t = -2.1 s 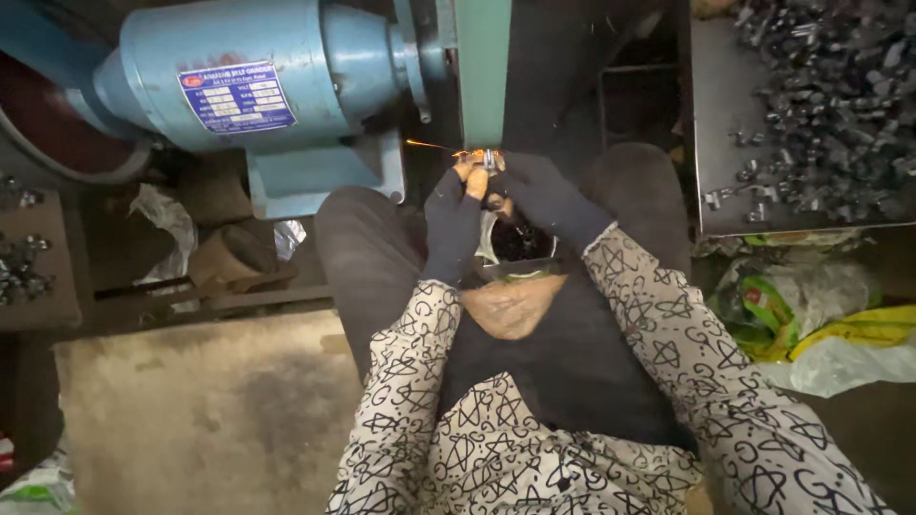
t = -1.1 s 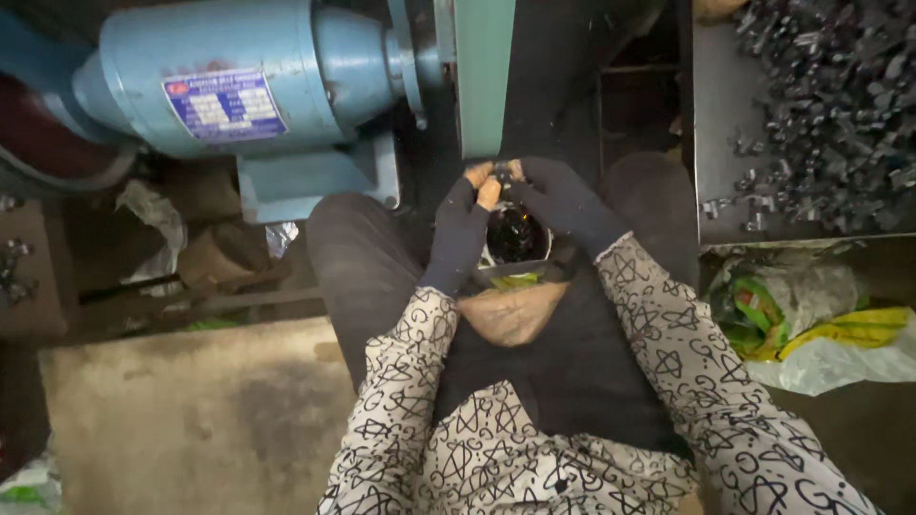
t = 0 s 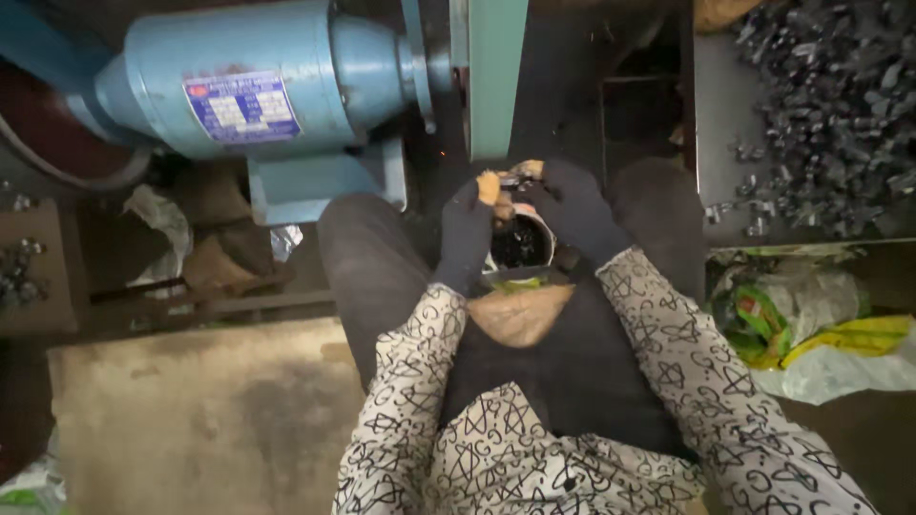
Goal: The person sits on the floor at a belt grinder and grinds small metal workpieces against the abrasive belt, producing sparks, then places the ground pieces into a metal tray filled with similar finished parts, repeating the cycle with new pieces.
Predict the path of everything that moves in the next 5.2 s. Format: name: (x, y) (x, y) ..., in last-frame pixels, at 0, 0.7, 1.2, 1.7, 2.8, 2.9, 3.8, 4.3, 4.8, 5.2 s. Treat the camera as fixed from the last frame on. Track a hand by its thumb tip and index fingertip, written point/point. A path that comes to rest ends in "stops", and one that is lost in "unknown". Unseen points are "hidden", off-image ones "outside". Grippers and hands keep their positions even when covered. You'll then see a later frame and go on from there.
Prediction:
small metal workpiece: hidden hidden hidden (513, 211) (493, 179) (508, 173) (492, 169) (519, 179) (498, 179) (505, 173)
left hand: (491, 184)/(502, 180) (484, 180)/(481, 190) (528, 252)/(518, 244) (500, 201)/(508, 199) (485, 195)/(487, 184) (494, 185)/(498, 183) (484, 175)/(494, 175) (501, 191)/(499, 177) (483, 186)/(474, 173) (490, 192)/(487, 185)
right hand: (526, 190)/(520, 172) (506, 181)/(501, 185) (695, 154)/(697, 124) (523, 200)/(524, 186) (502, 195)/(495, 192) (508, 187)/(498, 184) (507, 176)/(504, 174) (531, 186)/(524, 173) (507, 182)/(497, 190) (518, 178)/(509, 179)

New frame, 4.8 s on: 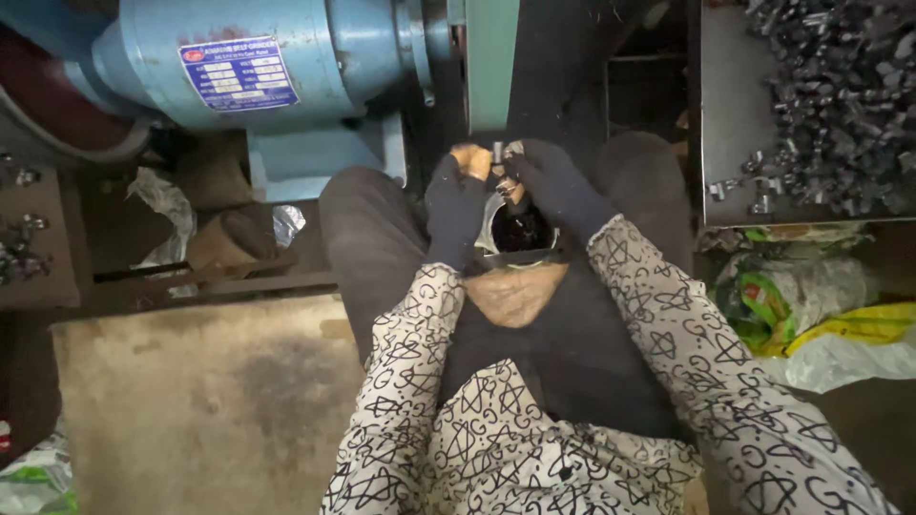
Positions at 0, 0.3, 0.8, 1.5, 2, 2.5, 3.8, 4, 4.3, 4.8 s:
small metal workpiece: hidden hidden hidden hidden (492, 149) (511, 146) (518, 150) (509, 170) (499, 153) (507, 147)
left hand: (482, 162)/(473, 150) (489, 169)/(487, 162) (529, 246)/(524, 232) (492, 181)/(488, 170) (485, 159)/(492, 155) (499, 164)/(502, 161) (505, 158)/(508, 161) (492, 170)/(493, 160) (481, 166)/(478, 154) (496, 166)/(501, 156)
right hand: (507, 158)/(497, 167) (518, 155)/(509, 155) (703, 187)/(717, 145) (500, 212)/(497, 208) (497, 166)/(494, 172) (509, 158)/(498, 160) (530, 159)/(525, 148) (518, 190)/(512, 175) (508, 159)/(496, 159) (523, 154)/(518, 148)

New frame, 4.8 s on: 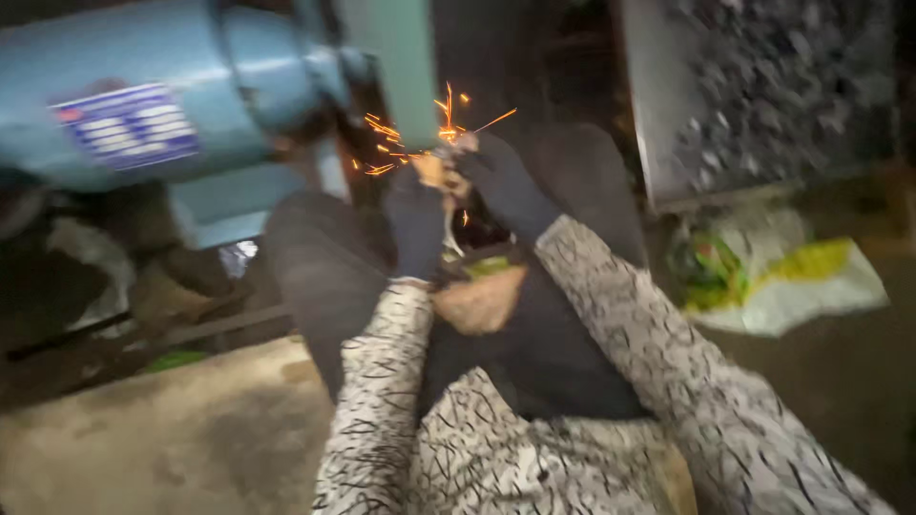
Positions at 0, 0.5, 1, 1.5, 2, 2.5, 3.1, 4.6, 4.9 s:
small metal workpiece: hidden hidden hidden (431, 157) (436, 165) (450, 159) (437, 153) hidden hidden
left hand: (437, 175)/(440, 164) (500, 229)/(488, 216) (430, 174)/(440, 166) (425, 172)/(429, 165) (433, 177)/(439, 169) (442, 175)/(443, 165) (431, 165)/(434, 164) (484, 225)/(476, 211) (502, 206)/(496, 192)
right hand: (462, 160)/(457, 154) (691, 111)/(701, 102) (467, 192)/(467, 182) (442, 179)/(437, 179) (447, 183)/(434, 178) (457, 173)/(444, 164) (455, 158)/(455, 158) (634, 145)/(654, 127) (649, 89)/(654, 78)

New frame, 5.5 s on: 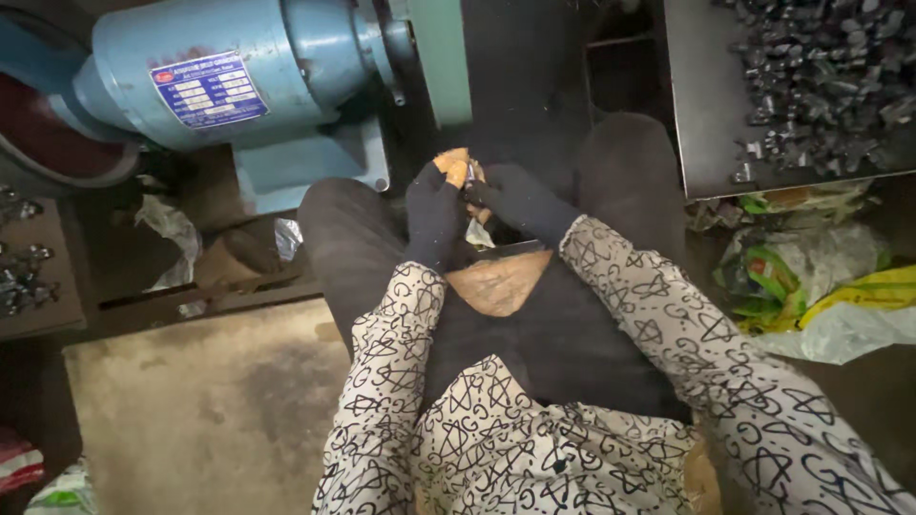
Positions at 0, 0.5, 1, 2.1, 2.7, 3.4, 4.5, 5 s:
small metal workpiece: (471, 175) (469, 144) (480, 138) (494, 141) (465, 141) hidden hidden hidden
left hand: (458, 165)/(465, 156) (461, 154)/(467, 147) (475, 157)/(480, 158) (475, 154)/(481, 147) (456, 150)/(460, 150) (516, 215)/(513, 211) (461, 155)/(466, 141) (467, 164)/(470, 154)
right hand: (472, 189)/(467, 195) (473, 160)/(474, 165) (486, 150)/(476, 148) (502, 151)/(496, 139) (479, 149)/(476, 154) (725, 49)/(735, 40) (473, 158)/(467, 160) (484, 161)/(475, 155)

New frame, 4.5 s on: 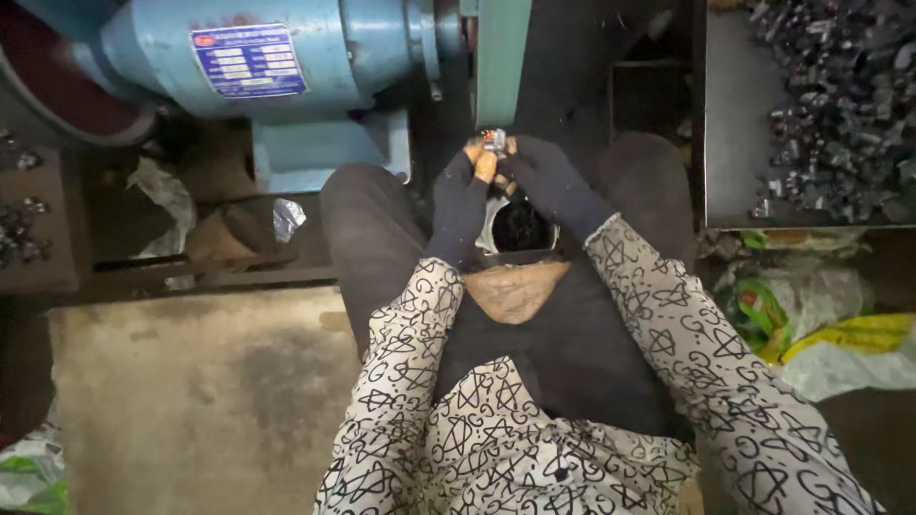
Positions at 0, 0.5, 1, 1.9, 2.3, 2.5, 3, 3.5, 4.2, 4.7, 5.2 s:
small metal workpiece: (495, 142) (501, 153) (502, 159) (521, 152) (501, 155) (501, 145) hidden hidden hidden hidden hidden
small metal workpiece: hidden hidden hidden hidden hidden hidden hidden (610, 115) (496, 145) (511, 142) (505, 156)
left hand: (490, 157)/(496, 144) (495, 168)/(498, 157) (502, 165)/(509, 154) (506, 157)/(509, 154) (490, 159)/(489, 150) (488, 155)/(489, 153) (527, 208)/(521, 196) (521, 182)/(525, 172) (488, 157)/(491, 150) (500, 159)/(501, 162) (498, 166)/(508, 155)
right hand: (502, 163)/(495, 163) (512, 167)/(502, 159) (515, 169)/(517, 170) (534, 160)/(529, 147) (508, 160)/(503, 165) (509, 157)/(509, 158) (644, 131)/(654, 102) (640, 112)/(637, 111) (501, 162)/(497, 168) (512, 161)/(505, 165) (515, 169)/(508, 168)

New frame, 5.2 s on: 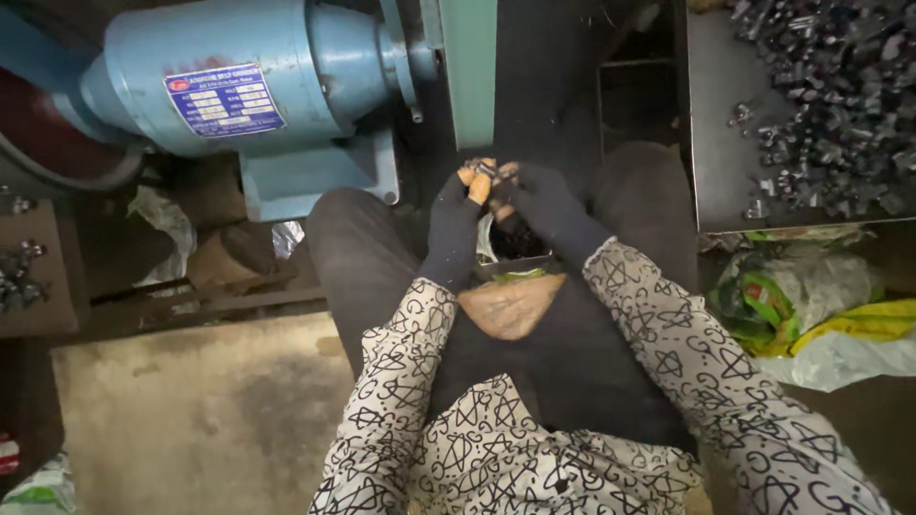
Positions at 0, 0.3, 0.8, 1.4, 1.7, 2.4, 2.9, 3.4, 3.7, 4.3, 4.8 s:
small metal workpiece: (490, 170) (480, 155) (505, 168) (485, 161) (499, 155) hidden hidden hidden hidden hidden hidden
small metal workpiece: hidden hidden hidden hidden hidden hidden (484, 190) (485, 165) (496, 155) (490, 169) (497, 156)
left hand: (483, 181)/(493, 169) (473, 167)/(478, 164) (488, 171)/(495, 169) (473, 172)/(473, 178) (482, 170)/(486, 165) (503, 183)/(512, 180) (472, 176)/(479, 167) (478, 176)/(481, 169) (489, 172)/(491, 176) (487, 180)/(497, 171) (481, 172)/(479, 162)
right hand: (501, 183)/(494, 182) (494, 165)/(502, 169) (513, 175)/(506, 161) (495, 170)/(484, 169) (511, 161)/(506, 158) (557, 152)/(575, 140) (487, 197)/(481, 209) (492, 180)/(491, 184) (503, 161)/(492, 165) (502, 184)/(496, 184) (509, 163)/(508, 163)

